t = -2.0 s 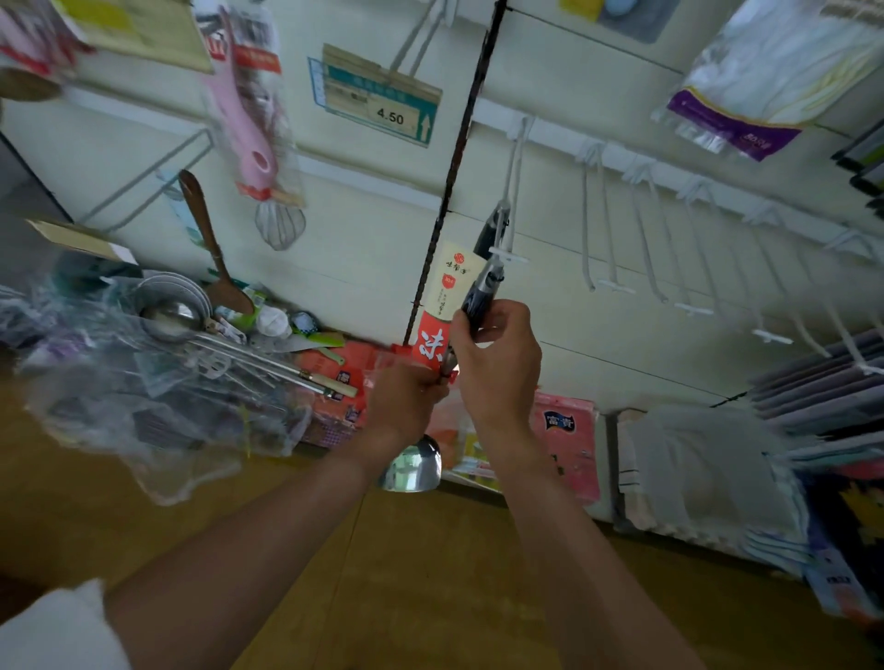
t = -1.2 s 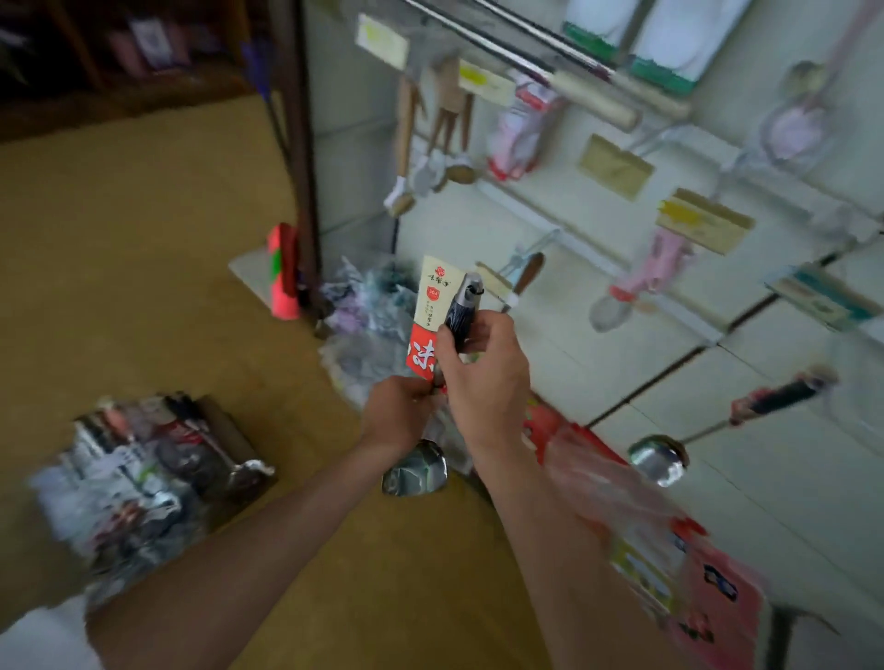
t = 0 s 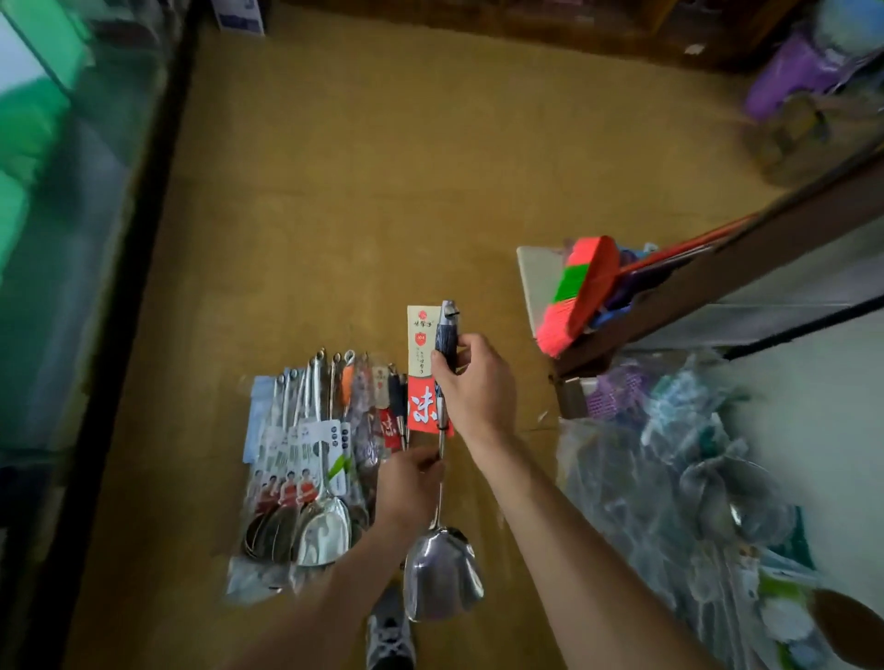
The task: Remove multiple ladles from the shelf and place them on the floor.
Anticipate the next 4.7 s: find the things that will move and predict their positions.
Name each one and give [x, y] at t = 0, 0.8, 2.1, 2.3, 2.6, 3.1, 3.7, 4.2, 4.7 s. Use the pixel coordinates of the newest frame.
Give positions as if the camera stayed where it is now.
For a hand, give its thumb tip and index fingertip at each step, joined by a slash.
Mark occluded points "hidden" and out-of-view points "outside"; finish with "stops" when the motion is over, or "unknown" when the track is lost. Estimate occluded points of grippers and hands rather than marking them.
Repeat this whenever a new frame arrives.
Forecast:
steel spatula ladle with black handle and red tag: [442, 460] [398, 459] [406, 482] stops
left hand: [440, 464]/[451, 470] [389, 454]/[392, 463] [440, 437]/[383, 270] unknown
right hand: [436, 348]/[454, 344] [378, 393]/[387, 389] [554, 399]/[630, 320] unknown

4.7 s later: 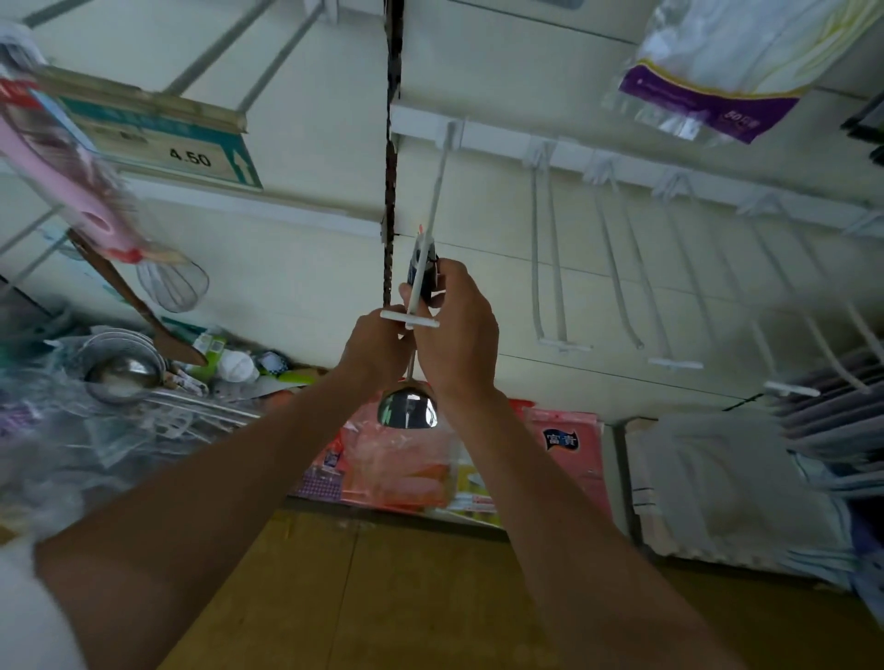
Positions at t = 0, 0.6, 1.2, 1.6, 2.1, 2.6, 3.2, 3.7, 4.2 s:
steel spatula ladle with black handle and red tag: [416, 343] [402, 407] [226, 500] outside hidden hidden outside outside outside
left hand: [402, 337]/[406, 344] [394, 394]/[400, 396] [203, 543]/[216, 532] outside unknown
right hand: [405, 286]/[428, 271] [382, 360]/[419, 331] [98, 462]/[165, 404] outside unknown

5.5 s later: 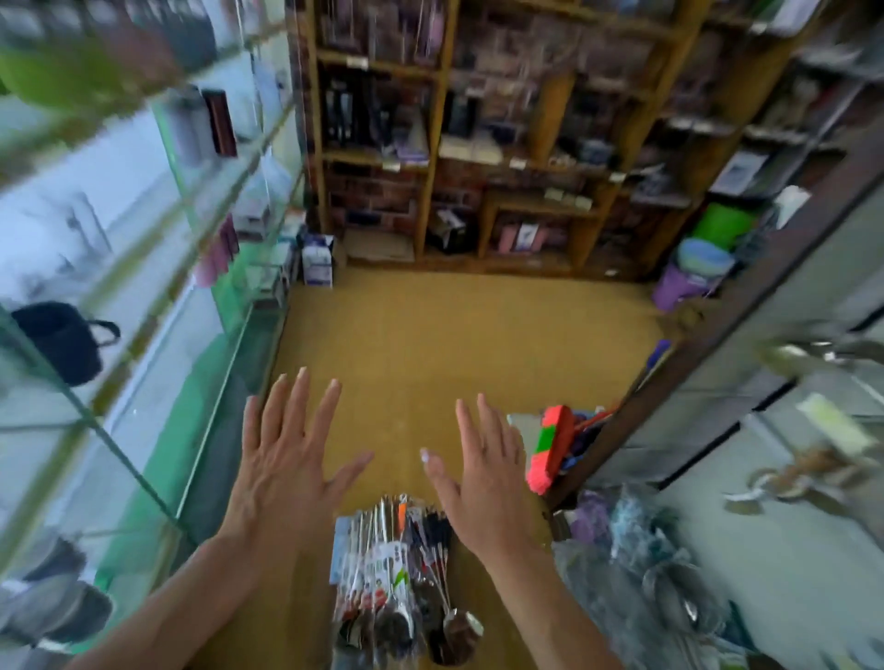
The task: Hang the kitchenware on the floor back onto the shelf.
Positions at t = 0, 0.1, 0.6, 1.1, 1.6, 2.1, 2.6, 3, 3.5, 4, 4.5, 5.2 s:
left hand: [370, 447]/[334, 388] [365, 444]/[324, 368] [432, 504]/[316, 245] [523, 548]/[444, 428] [476, 526]/[415, 431] [416, 432]/[351, 307] [453, 425]/[380, 274] [488, 383]/[417, 229] [510, 362]/[460, 273] [513, 363]/[469, 307] [453, 493]/[432, 462] [437, 580]/[442, 583]
right hand: [431, 449]/[463, 397] [432, 445]/[474, 382] [617, 491]/[735, 277] [593, 523]/[625, 417] [543, 506]/[579, 430] [497, 430]/[563, 340] [535, 409]/[604, 304] [549, 390]/[610, 299] [554, 375]/[586, 321] [524, 365]/[537, 328] [465, 475]/[480, 446] [428, 540]/[438, 517]

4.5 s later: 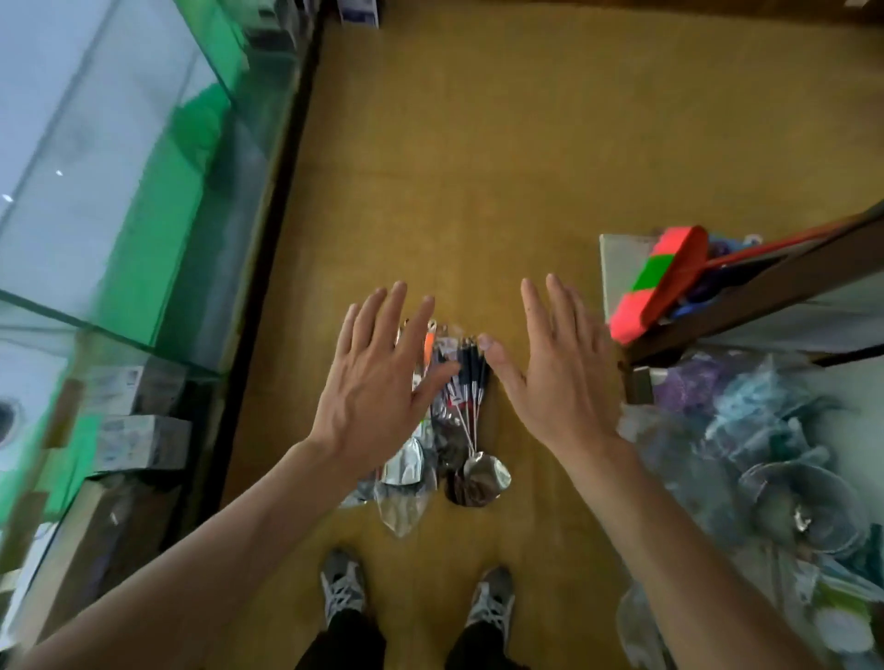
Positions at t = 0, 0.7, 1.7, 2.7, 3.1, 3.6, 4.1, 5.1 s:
steel spatula ladle with black handle and red tag: [464, 428] [464, 428] [468, 415] outside hidden hidden hidden hidden
left hand: [454, 361]/[426, 298] [459, 429]/[464, 433] [464, 411]/[469, 418] outside unknown
right hand: [487, 331]/[532, 279] [450, 387]/[470, 360] [454, 376]/[462, 377] outside unknown

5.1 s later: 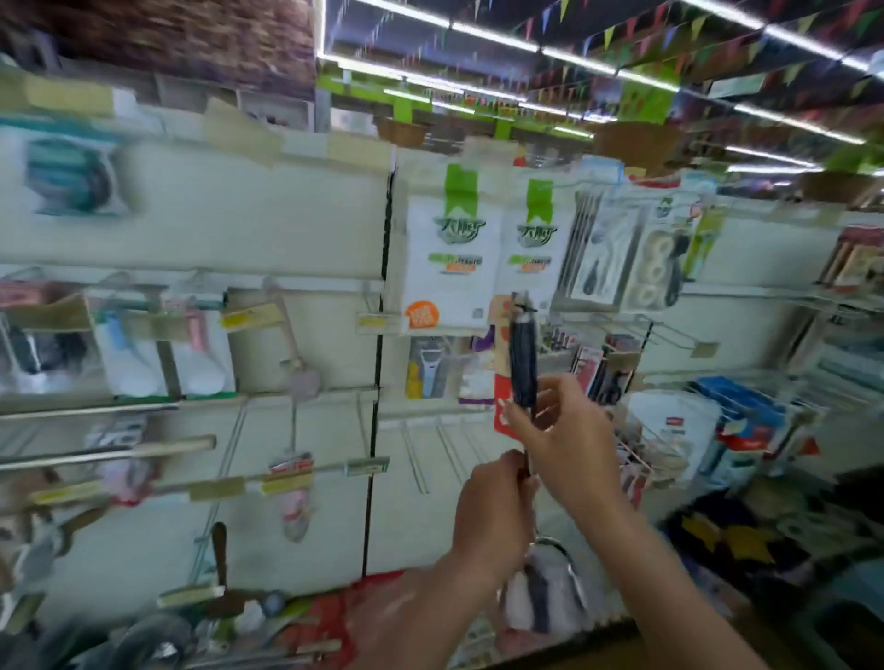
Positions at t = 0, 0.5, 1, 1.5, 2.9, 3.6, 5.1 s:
steel spatula ladle with black handle and red tag: [530, 463] [442, 552] [427, 585] [419, 558] [424, 559] stops
right hand: [504, 404]/[526, 393] [425, 528]/[439, 521] [416, 568]/[425, 561] [414, 543]/[419, 538] [420, 537]/[423, 524] stops

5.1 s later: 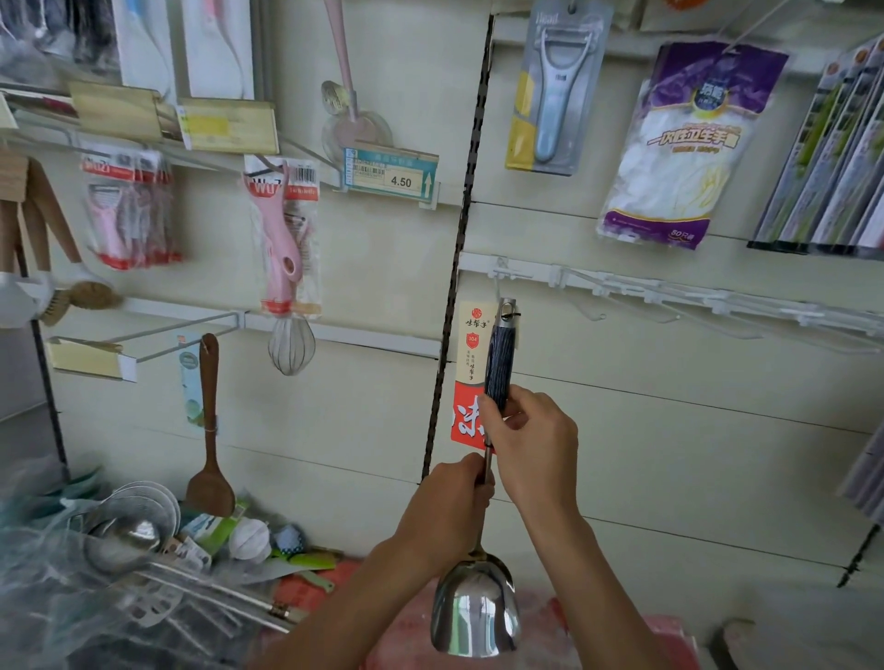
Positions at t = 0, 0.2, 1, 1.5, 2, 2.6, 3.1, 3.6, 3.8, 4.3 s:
steel spatula ladle with black handle and red tag: [488, 470] [489, 473] [507, 492] [487, 464] [484, 467] [478, 462] [479, 448] [486, 400] [478, 390] [488, 383]
left hand: [485, 477]/[486, 488] [487, 478]/[488, 489] [466, 433]/[484, 433] [496, 435]/[522, 396] [487, 471]/[504, 462] [476, 467]/[498, 448] [478, 441]/[495, 432] [503, 423]/[481, 395] [490, 417]/[465, 387] [407, 420]/[362, 376]
right hand: [482, 393]/[494, 386] [485, 393]/[497, 388] [506, 406]/[512, 410] [487, 386]/[490, 390] [479, 391]/[486, 404] [480, 389]/[482, 403] [477, 371]/[482, 398] [484, 346]/[491, 366] [480, 339]/[485, 358] [435, 363]/[456, 348]

